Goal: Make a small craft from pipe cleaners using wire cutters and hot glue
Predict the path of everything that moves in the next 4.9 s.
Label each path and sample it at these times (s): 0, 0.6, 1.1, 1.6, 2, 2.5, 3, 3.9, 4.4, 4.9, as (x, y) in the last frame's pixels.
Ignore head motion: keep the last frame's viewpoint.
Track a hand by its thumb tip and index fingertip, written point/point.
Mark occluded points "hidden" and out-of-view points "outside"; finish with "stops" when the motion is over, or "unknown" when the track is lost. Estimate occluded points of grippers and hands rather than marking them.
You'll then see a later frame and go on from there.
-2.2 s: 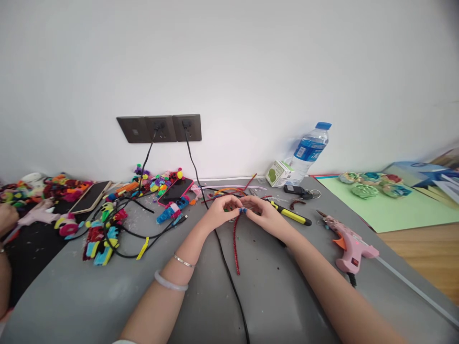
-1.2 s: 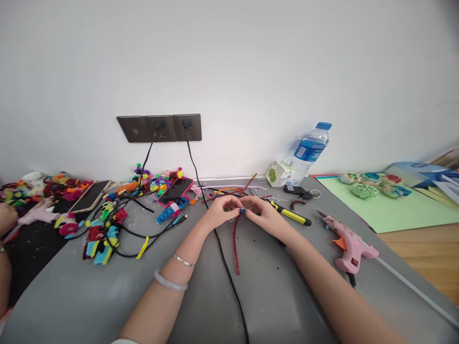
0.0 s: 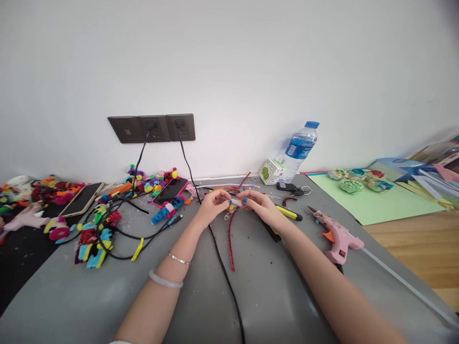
small folded pink pipe cleaner piece: (237, 202) (235, 200) (237, 198) (236, 199) (236, 199) (236, 198) (236, 198) (237, 200) (236, 201) (230, 219)
left hand: (232, 203)/(229, 200) (232, 202)/(229, 199) (232, 203)/(229, 197) (229, 203)/(232, 197) (230, 203)/(233, 198) (229, 202)/(233, 197) (229, 202)/(230, 199) (230, 202)/(231, 201) (227, 200)/(230, 199) (201, 197)/(204, 185)
right hand: (244, 199)/(236, 198) (241, 204)/(238, 198) (241, 201)/(240, 197) (241, 201)/(242, 197) (240, 201)/(241, 197) (240, 200)/(240, 197) (240, 200)/(240, 198) (240, 200)/(240, 200) (240, 202)/(241, 202) (238, 218)/(236, 221)

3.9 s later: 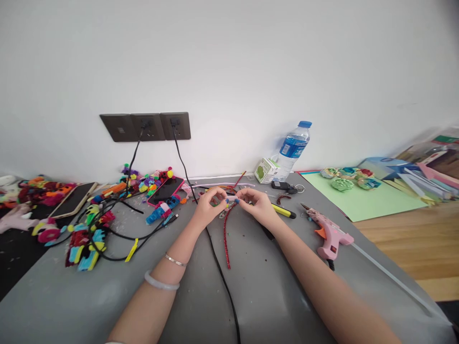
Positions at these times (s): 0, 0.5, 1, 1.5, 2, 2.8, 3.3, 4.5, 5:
small folded pink pipe cleaner piece: (232, 199) (231, 200) (227, 219) (229, 220) stops
long pink pipe cleaner: (226, 184) (226, 184) (226, 184) (217, 175) (236, 177) (252, 182) (241, 191) (227, 159) (228, 168)
left hand: (226, 201)/(226, 200) (222, 200)/(225, 199) (196, 196)/(199, 185) (190, 190)/(195, 188) (211, 197)/(218, 197) (237, 198)/(244, 210) (260, 224)/(252, 233) (217, 190)/(223, 195) (233, 200)/(239, 203)
right hand: (235, 199)/(235, 199) (235, 201)/(236, 201) (234, 217)/(232, 219) (237, 214)/(235, 218) (244, 192)/(240, 184) (252, 183)/(241, 180) (247, 185)/(232, 189) (244, 193)/(243, 196) (236, 198)/(237, 201)

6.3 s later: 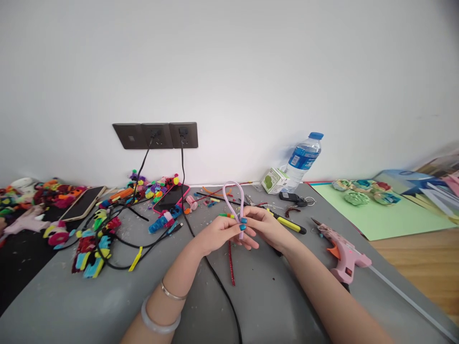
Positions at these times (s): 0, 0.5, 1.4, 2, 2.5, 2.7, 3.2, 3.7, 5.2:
long pink pipe cleaner: (232, 184) (244, 197) (253, 231) (251, 233) (203, 187) (202, 186) (209, 187) (211, 189) (225, 191)
yellow and black wire cutters: (280, 221) (280, 221) (280, 221) (280, 221) (280, 221) (263, 216) (272, 206) (270, 203) (267, 211)
left hand: (249, 225)/(253, 237) (255, 240)/(258, 257) (261, 257)/(265, 280) (261, 259)/(262, 282) (221, 199)/(225, 204) (221, 199)/(224, 202) (224, 202)/(229, 207) (225, 206)/(229, 205) (218, 210)/(226, 207)
right hand: (242, 218)/(242, 222) (248, 216)/(245, 217) (253, 202)/(251, 202) (252, 203)/(249, 200) (253, 209)/(253, 199) (253, 216)/(257, 203) (261, 204)/(263, 193) (267, 194)/(268, 184) (263, 198)/(241, 216)

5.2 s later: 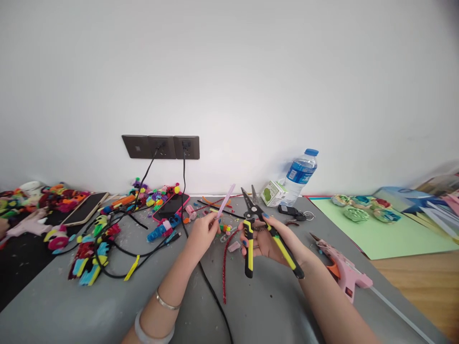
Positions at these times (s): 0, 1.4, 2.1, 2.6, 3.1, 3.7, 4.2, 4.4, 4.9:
long pink pipe cleaner: (224, 203) (228, 208) (227, 208) (218, 201) (235, 210) (245, 223) (238, 216) stops
yellow and black wire cutters: (260, 225) (260, 224) (258, 223) (260, 217) (249, 232) stops
left hand: (217, 222)/(224, 218) (215, 219)/(221, 220) (211, 218)/(219, 222) (212, 216)/(218, 215) (227, 225)/(232, 225) (236, 234)/(242, 238) (225, 215)/(224, 215) (223, 214)/(222, 212) (217, 209)/(215, 209)
right hand: (261, 212)/(239, 228) (253, 218)/(243, 229) (251, 219)/(253, 229) (254, 216)/(263, 211) (251, 216)/(249, 209) (255, 211)/(251, 216) (252, 213)/(248, 214) (254, 212)/(248, 210) (257, 211)/(247, 213)

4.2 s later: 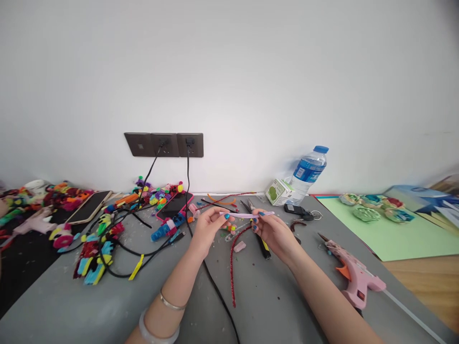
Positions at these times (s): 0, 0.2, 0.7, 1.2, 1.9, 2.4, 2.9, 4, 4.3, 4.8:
long pink pipe cleaner: (244, 215) (245, 213) (243, 214) (243, 216) (242, 209) (242, 209) (246, 209) (247, 208) (248, 208) (241, 229)
left hand: (231, 213)/(229, 214) (229, 213)/(227, 211) (222, 208)/(220, 207) (223, 209)/(217, 207) (220, 207)/(215, 208) (220, 208)/(215, 207) (223, 210)/(218, 210) (221, 210)/(216, 211) (223, 211)/(217, 210) (217, 207)/(213, 205)
right hand: (259, 212)/(254, 213) (260, 210)/(253, 209) (264, 210)/(253, 212) (263, 211)/(262, 211) (263, 209)/(264, 210) (267, 209)/(266, 207) (271, 207)/(273, 204) (272, 206)/(275, 207) (274, 206)/(275, 205) (265, 220)/(261, 219)

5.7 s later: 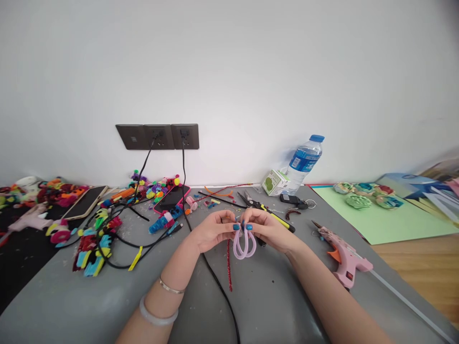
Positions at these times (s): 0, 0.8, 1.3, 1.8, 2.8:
long pink pipe cleaner: (244, 253) (238, 241) (237, 241) (235, 225) (236, 217)
left hand: (242, 226)/(234, 223) (242, 219)/(229, 220) (242, 220)/(231, 219) (231, 208)/(228, 204) (226, 209)/(228, 207)
right hand: (245, 224)/(245, 226) (239, 220)/(240, 221) (240, 220)/(240, 221) (247, 208)/(247, 210) (251, 206)/(250, 208)

